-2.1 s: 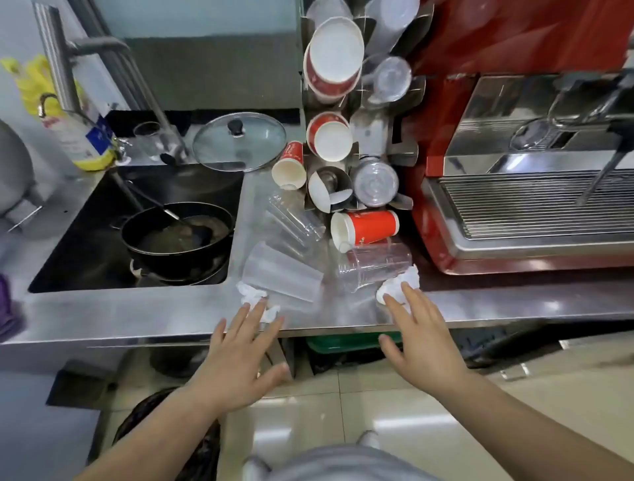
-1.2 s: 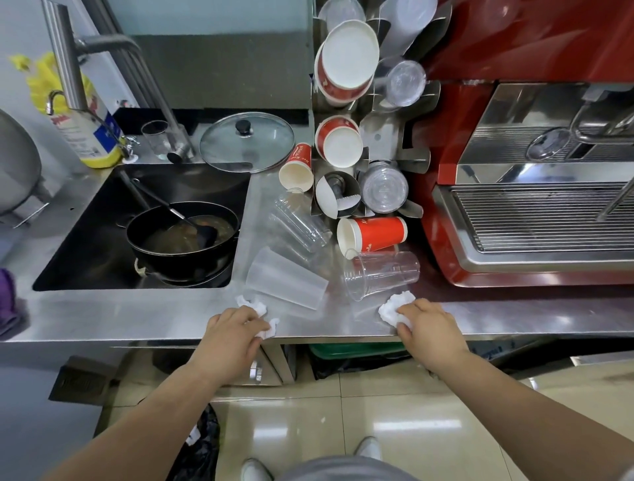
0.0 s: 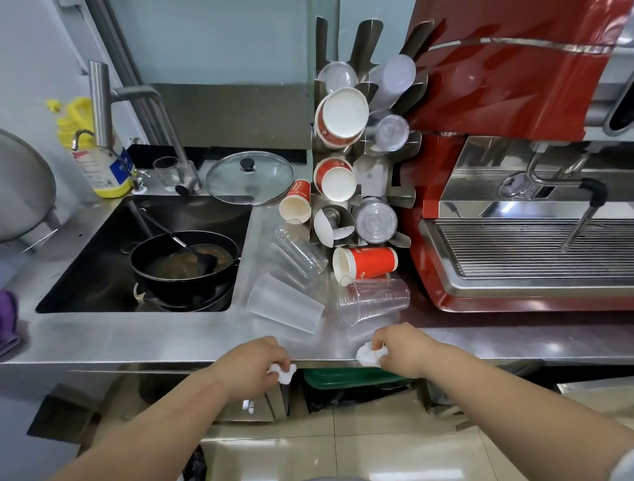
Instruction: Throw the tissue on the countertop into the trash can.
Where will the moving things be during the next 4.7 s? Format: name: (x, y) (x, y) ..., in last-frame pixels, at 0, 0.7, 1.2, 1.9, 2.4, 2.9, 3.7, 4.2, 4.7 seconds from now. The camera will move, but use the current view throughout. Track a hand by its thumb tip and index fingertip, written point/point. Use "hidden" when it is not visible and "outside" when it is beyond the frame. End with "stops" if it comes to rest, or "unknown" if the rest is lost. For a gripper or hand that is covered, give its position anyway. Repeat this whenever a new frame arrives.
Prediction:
crumpled white tissue: (283, 373) (192, 404) (52, 447) outside outside outside outside outside outside
crumpled white tissue: (371, 354) (257, 364) (122, 387) outside outside (129, 476) (152, 479) (145, 480) (145, 480)
left hand: (278, 368)/(289, 366) (189, 401)/(204, 389) (45, 454)/(66, 435) outside outside outside outside outside outside
right hand: (382, 356)/(374, 346) (268, 358)/(263, 360) (141, 375)/(134, 380) outside outside (140, 468)/(134, 469) outside/(153, 473) (135, 474)/(142, 472) (8, 463)/(26, 460)

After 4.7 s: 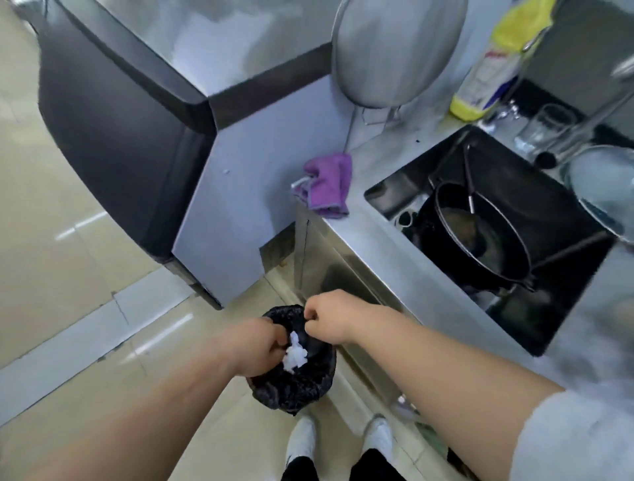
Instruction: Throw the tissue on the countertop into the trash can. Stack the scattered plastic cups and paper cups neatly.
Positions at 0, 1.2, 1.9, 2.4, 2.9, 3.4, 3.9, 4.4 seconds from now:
left hand: (282, 346)/(283, 340) outside outside outside outside (614, 450)/outside (596, 447)/outside (585, 440)/outside
right hand: (310, 324)/(311, 326) outside outside outside outside outside outside outside

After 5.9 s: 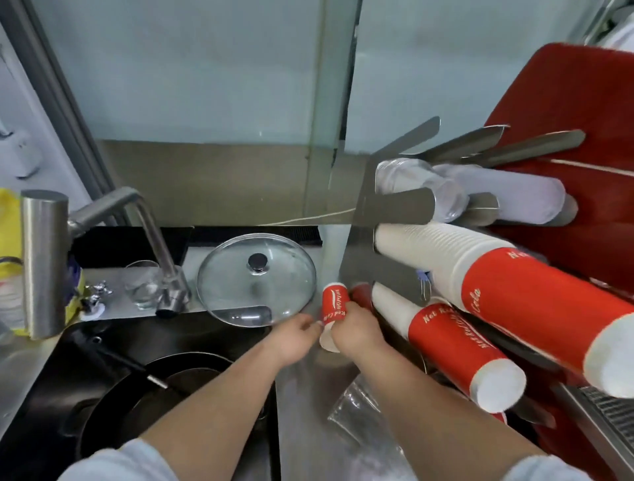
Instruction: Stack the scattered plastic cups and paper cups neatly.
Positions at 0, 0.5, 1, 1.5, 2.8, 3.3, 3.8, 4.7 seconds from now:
red paper cup: (335, 311) (327, 312) (319, 303) (316, 315) (314, 322) stops
clear plastic cup: (359, 413) (359, 413) (359, 413) (359, 413) (359, 413) (359, 413) (374, 438) (364, 457)
left hand: (320, 322)/(318, 338) (317, 315)/(321, 324) (310, 333)/(306, 302) (309, 343)/(302, 306) (319, 388)/(314, 386) (358, 460)/(377, 406) (354, 450)/(380, 404) (350, 480)/(368, 412)
right hand: (324, 325)/(336, 318) (337, 323)/(341, 323) (317, 324)/(324, 308) (319, 333)/(326, 322) (335, 366)/(339, 371) outside/(396, 473) outside/(402, 449) outside/(390, 430)

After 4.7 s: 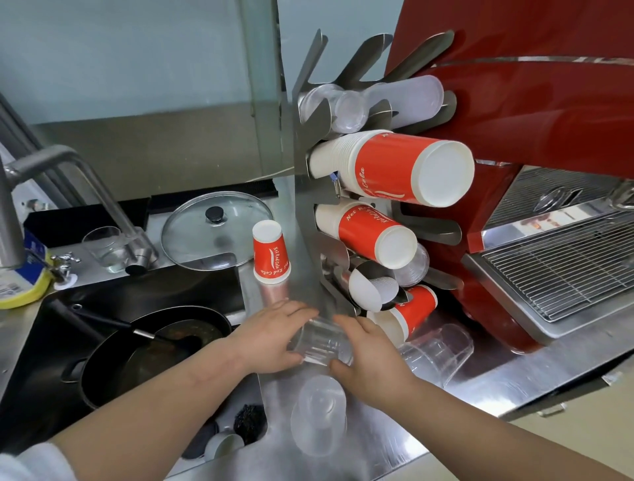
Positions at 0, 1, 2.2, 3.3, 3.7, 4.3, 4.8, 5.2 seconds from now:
clear plastic cup: (321, 341) (294, 319) (295, 323) (306, 321) stops
clear plastic cup: (437, 355) (437, 355) (437, 355) (458, 351) (459, 355) (459, 383) (447, 391) (443, 390)
left hand: (306, 353)/(317, 304) (293, 339)/(295, 295) (288, 339)/(283, 296) (456, 370)/(432, 348) (452, 380)/(438, 336) (456, 415)/(438, 339) (443, 416)/(436, 353) (436, 416)/(435, 356)
right hand: (332, 358)/(333, 311) (299, 321)/(288, 282) (295, 320)/(285, 296) (460, 361)/(452, 324) (469, 359)/(464, 327) (484, 384)/(465, 349) (478, 398)/(467, 381) (475, 388)/(466, 386)

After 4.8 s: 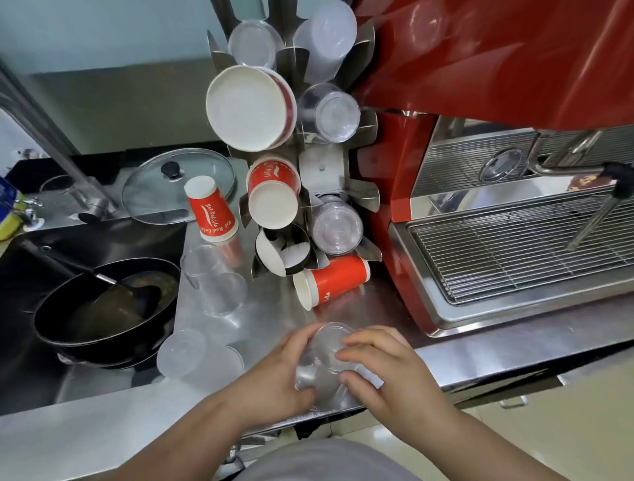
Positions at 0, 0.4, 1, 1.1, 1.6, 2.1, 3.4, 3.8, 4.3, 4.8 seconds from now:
red paper cup: (332, 281) (332, 281) (334, 280) (335, 279) (334, 284) (335, 297) (323, 297) (279, 286) (161, 243) (128, 153)
left hand: (321, 386)/(330, 323) (313, 384)/(328, 327) (304, 321)/(316, 287) (304, 321)/(322, 286) (307, 325)/(318, 291) (314, 329)/(312, 292) (316, 329)/(308, 273) (285, 327)/(268, 262) (177, 289)/(156, 219) (130, 183)/(118, 122)
right hand: (341, 371)/(336, 353) (340, 361)/(334, 358) (344, 293)/(350, 277) (346, 290)/(354, 286) (351, 281)/(354, 271) (360, 305)/(357, 295) (326, 293)/(331, 263) (276, 296)/(268, 235) (132, 254)/(89, 182) (85, 140)/(87, 71)

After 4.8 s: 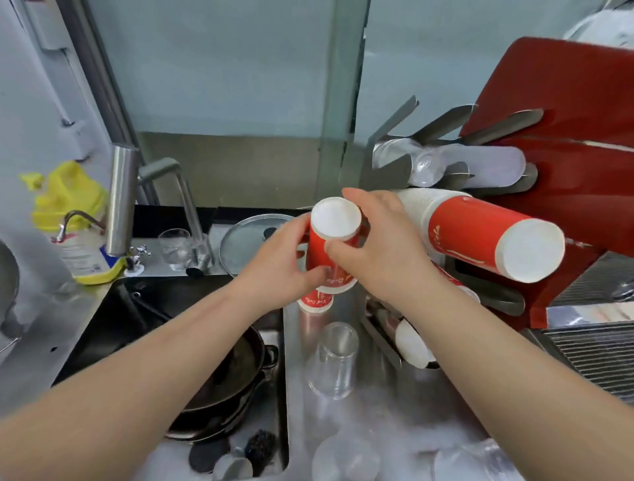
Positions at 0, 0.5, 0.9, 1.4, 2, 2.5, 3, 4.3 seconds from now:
clear plastic cup: (334, 359) (334, 359) (334, 359) (334, 359) (334, 359) (334, 358) (346, 365) (515, 449)
red paper cup: (333, 244) (320, 236) (318, 261) (315, 287) stops
left hand: (331, 271)/(329, 217) (321, 251)/(321, 217) (314, 263)/(316, 234) (307, 288)/(314, 262) (302, 290)/(298, 263) (324, 368)/(330, 315) (342, 369)/(349, 320) outside/(534, 405)
right hand: (332, 238)/(341, 184) (312, 228)/(317, 203) (319, 250)/(319, 231) (323, 276)/(318, 262) (325, 280)/(326, 267) (343, 360)/(335, 322) (359, 364)/(346, 321) outside/(574, 425)

